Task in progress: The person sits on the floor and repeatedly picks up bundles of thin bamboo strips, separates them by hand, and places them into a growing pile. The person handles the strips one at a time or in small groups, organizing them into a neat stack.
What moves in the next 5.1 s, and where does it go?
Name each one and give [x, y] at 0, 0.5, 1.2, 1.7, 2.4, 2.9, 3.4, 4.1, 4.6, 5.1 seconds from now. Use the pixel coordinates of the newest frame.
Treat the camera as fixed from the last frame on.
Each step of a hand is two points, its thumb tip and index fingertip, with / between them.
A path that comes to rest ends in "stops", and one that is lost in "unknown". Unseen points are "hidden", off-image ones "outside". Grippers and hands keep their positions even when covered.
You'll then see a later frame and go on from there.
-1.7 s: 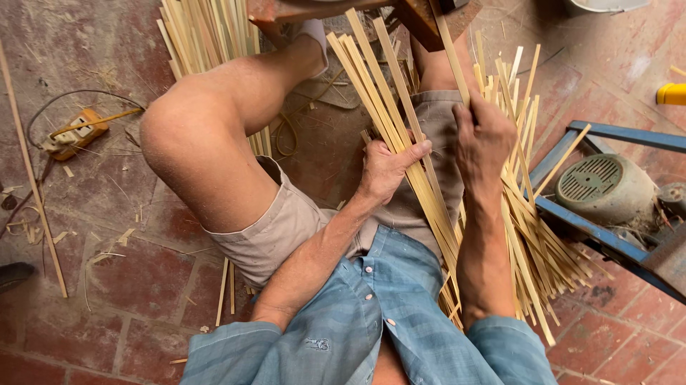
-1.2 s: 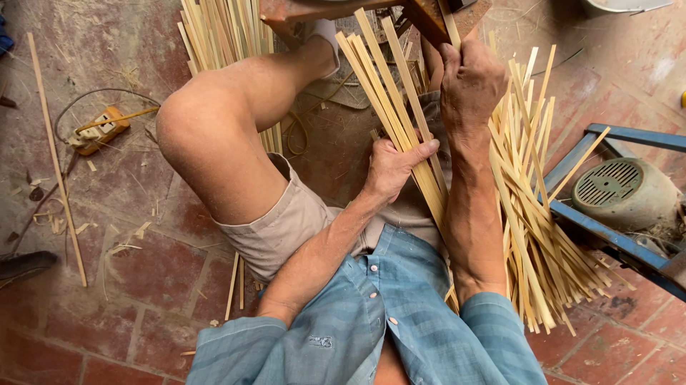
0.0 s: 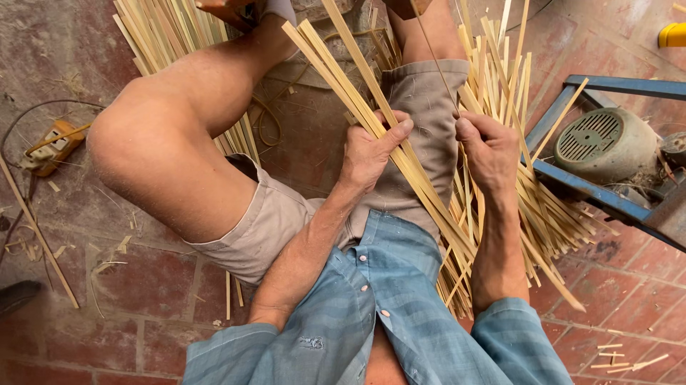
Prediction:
small bundle of bamboo strips: [403, 158] [396, 155] [399, 156] [391, 165] [395, 159] [393, 167] [402, 169] [402, 178] hidden hidden
thin bamboo strip: [459, 120] [447, 73] hidden hidden hidden hidden hidden hidden hidden hidden
thin bamboo strip: hidden hidden [413, 143] [488, 170] [486, 154] hidden hidden hidden hidden hidden
thin bamboo strip: hidden hidden hidden hidden hidden [433, 148] [463, 143] hidden hidden hidden
thin bamboo strip: hidden hidden hidden hidden hidden hidden hidden [410, 156] [466, 172] [460, 143]
left hand: [406, 127]/[407, 121] [404, 121]/[406, 122] [406, 116]/[407, 130] [378, 104]/[388, 120] [401, 124]/[397, 122] [396, 129]/[401, 119] [406, 142]/[405, 130] [409, 143]/[410, 139] [404, 145]/[397, 125] [404, 142]/[400, 132]
right hand: [460, 121]/[459, 114] [431, 42]/[437, 30] [473, 136]/[493, 119] [451, 103]/[461, 83] [427, 50]/[436, 61] [426, 153]/[428, 141] [413, 40]/[420, 43] [424, 176]/[432, 160] [449, 145]/[457, 128] [413, 43]/[418, 43]

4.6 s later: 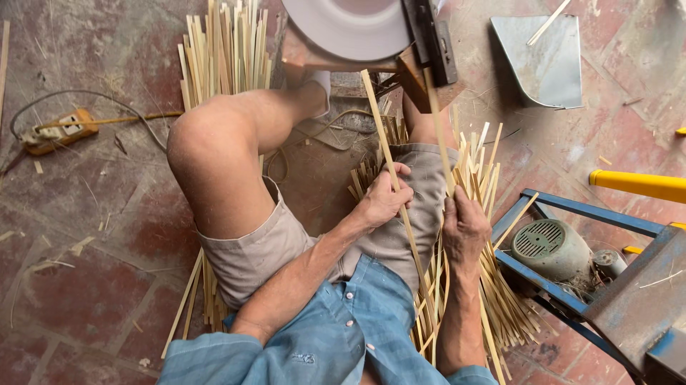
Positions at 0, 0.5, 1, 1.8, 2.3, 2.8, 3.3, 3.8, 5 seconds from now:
thick bundle of bamboo strips: hidden hidden hidden [197, 128] [222, 182] [194, 213] [132, 259] hidden hidden
thin bamboo strip: [459, 219] [458, 195] hidden hidden hidden hidden hidden hidden hidden
thin bamboo strip: [403, 209] [406, 202] [417, 194] [449, 148] [483, 217] hidden hidden hidden hidden
left hand: [411, 190]/[406, 174] [413, 186]/[410, 178] [420, 183]/[415, 191] [159, 148]/[156, 147] [232, 177]/[215, 176] [207, 199]/[192, 193] [154, 239]/[144, 223] unknown
right hand: [448, 195]/[456, 183] [435, 115]/[437, 116] [448, 215]/[463, 201] [440, 126]/[439, 113] [476, 204]/[475, 194] [451, 252]/[448, 254] [476, 220]/[468, 220] [157, 329]/[113, 297] [365, 326]/[393, 270]

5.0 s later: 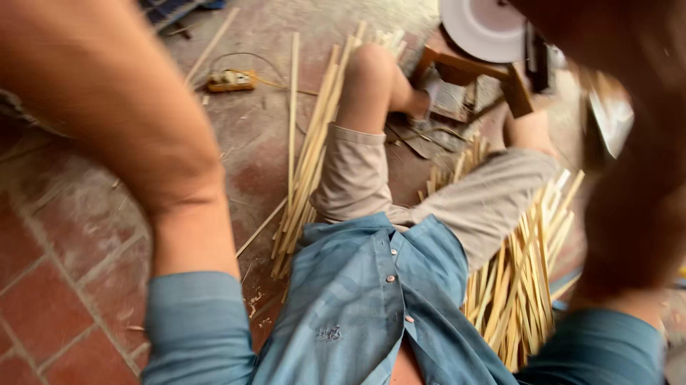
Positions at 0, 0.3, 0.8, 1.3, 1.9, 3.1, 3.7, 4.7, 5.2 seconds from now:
thick bundle of bamboo strips: hidden [507, 148] [527, 140] [522, 135] [520, 136] [507, 139] [508, 147] [502, 151] [503, 159]
thin bamboo strip: hidden hidden [544, 151] [539, 124] [535, 122] [548, 120] hidden hidden hidden
thin bamboo strip: hidden hidden hidden hidden hidden [524, 126] [528, 138] [562, 161] hidden
thin bamboo strip: hidden hidden hidden hidden hidden hidden hidden [519, 134] [554, 149]
left hand: [368, 28]/[369, 6] [536, 50]/[538, 47] [545, 103]/[544, 97] [534, 109]/[531, 104] [532, 109]/[527, 104] [522, 113]/[516, 107] [524, 117]/[518, 115] [519, 125]/[513, 118] [515, 121]/[510, 120]
right hand: [519, 62]/outside [495, 206]/[515, 172] [547, 145]/[540, 146] [541, 127]/[544, 121] [537, 126]/[535, 120] [547, 92]/[539, 100] [556, 140]/[566, 137] [559, 129]/[554, 135] [546, 157]/[555, 145]

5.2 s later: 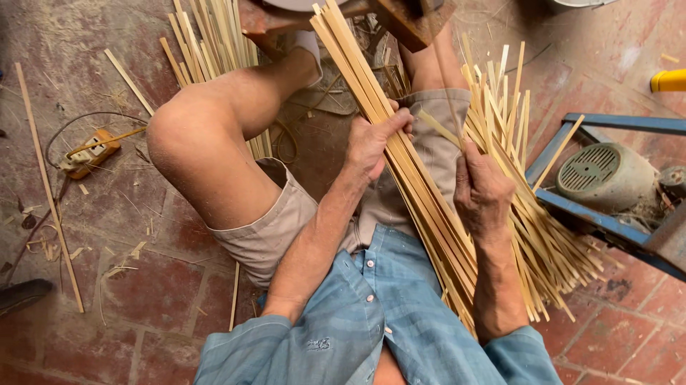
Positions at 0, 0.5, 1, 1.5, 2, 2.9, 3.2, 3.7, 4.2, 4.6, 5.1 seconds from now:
thick bundle of bamboo strips: [409, 171] [406, 161] [406, 163] [411, 173] [407, 168] [407, 168] [402, 158] [412, 167] [409, 176] [410, 166] [408, 160]
thin bamboo strip: [462, 144] [489, 170] [487, 140] [528, 169] hidden hidden hidden hidden hidden hidden hidden
thin bamboo strip: hidden hidden hidden hidden [466, 142] [493, 160] hidden hidden hidden hidden hidden
thin bamboo strip: hidden hidden hidden hidden hidden [420, 135] [425, 135] [474, 139] [491, 169] hidden hidden
thin bamboo strip: hidden hidden hidden hidden hidden hidden hidden hidden [416, 136] [448, 140] [468, 145]
left hand: [405, 113]/[400, 107] [406, 130]/[404, 114] [404, 122]/[401, 116] [411, 122]/[405, 113] [409, 116]/[406, 114] [408, 114]/[403, 108] [411, 117]/[407, 111] [414, 125]/[407, 116] [413, 117]/[406, 114] [414, 115]/[413, 116] [415, 129]/[411, 111]
right hand: [457, 156]/[461, 140] [445, 88]/[450, 75] [457, 109]/[465, 93] [522, 169]/[522, 175] [463, 138]/[458, 139] [479, 118]/[477, 113] [442, 148]/[445, 138] [446, 80]/[443, 71] [476, 125]/[471, 136] [443, 142]/[444, 124] [431, 62]/[434, 68]

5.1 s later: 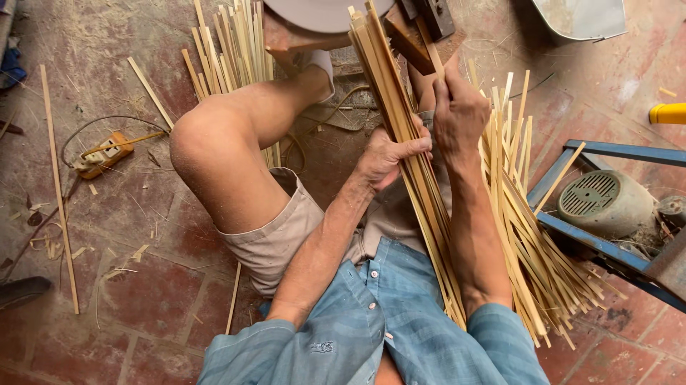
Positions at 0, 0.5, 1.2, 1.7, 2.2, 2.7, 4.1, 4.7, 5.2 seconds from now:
thin bamboo strip: [472, 160] [494, 188] hidden hidden hidden hidden hidden hidden hidden
thin bamboo strip: hidden hidden hidden hidden [431, 157] [474, 168] hidden hidden hidden
thin bamboo strip: hidden hidden hidden hidden hidden hidden [483, 164] [516, 197] hidden
right hand: [439, 81]/[442, 87] [475, 141]/[478, 141] [456, 142]/[463, 129] [431, 77]/[439, 82] [442, 163]/[446, 150] [453, 131]/[460, 121] [448, 90]/[452, 80] [497, 160]/[499, 155] [457, 161]/[460, 153]

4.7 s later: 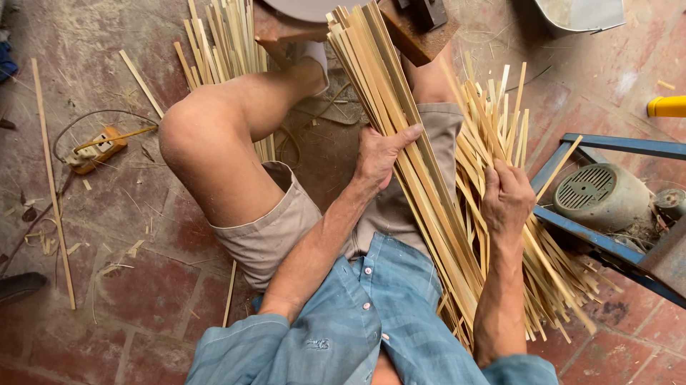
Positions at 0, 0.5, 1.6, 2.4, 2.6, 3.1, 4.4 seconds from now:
thin bamboo strip: hidden [444, 158] [468, 151] hidden hidden hidden hidden
thin bamboo strip: hidden hidden hidden [473, 165] [464, 143] [504, 185] hidden
right hand: [487, 155]/[490, 151] [448, 157]/[451, 148] [444, 90]/[446, 97] [449, 96]/[450, 80] [440, 65]/[437, 64] [483, 162]/[493, 148] [477, 158]/[490, 151]

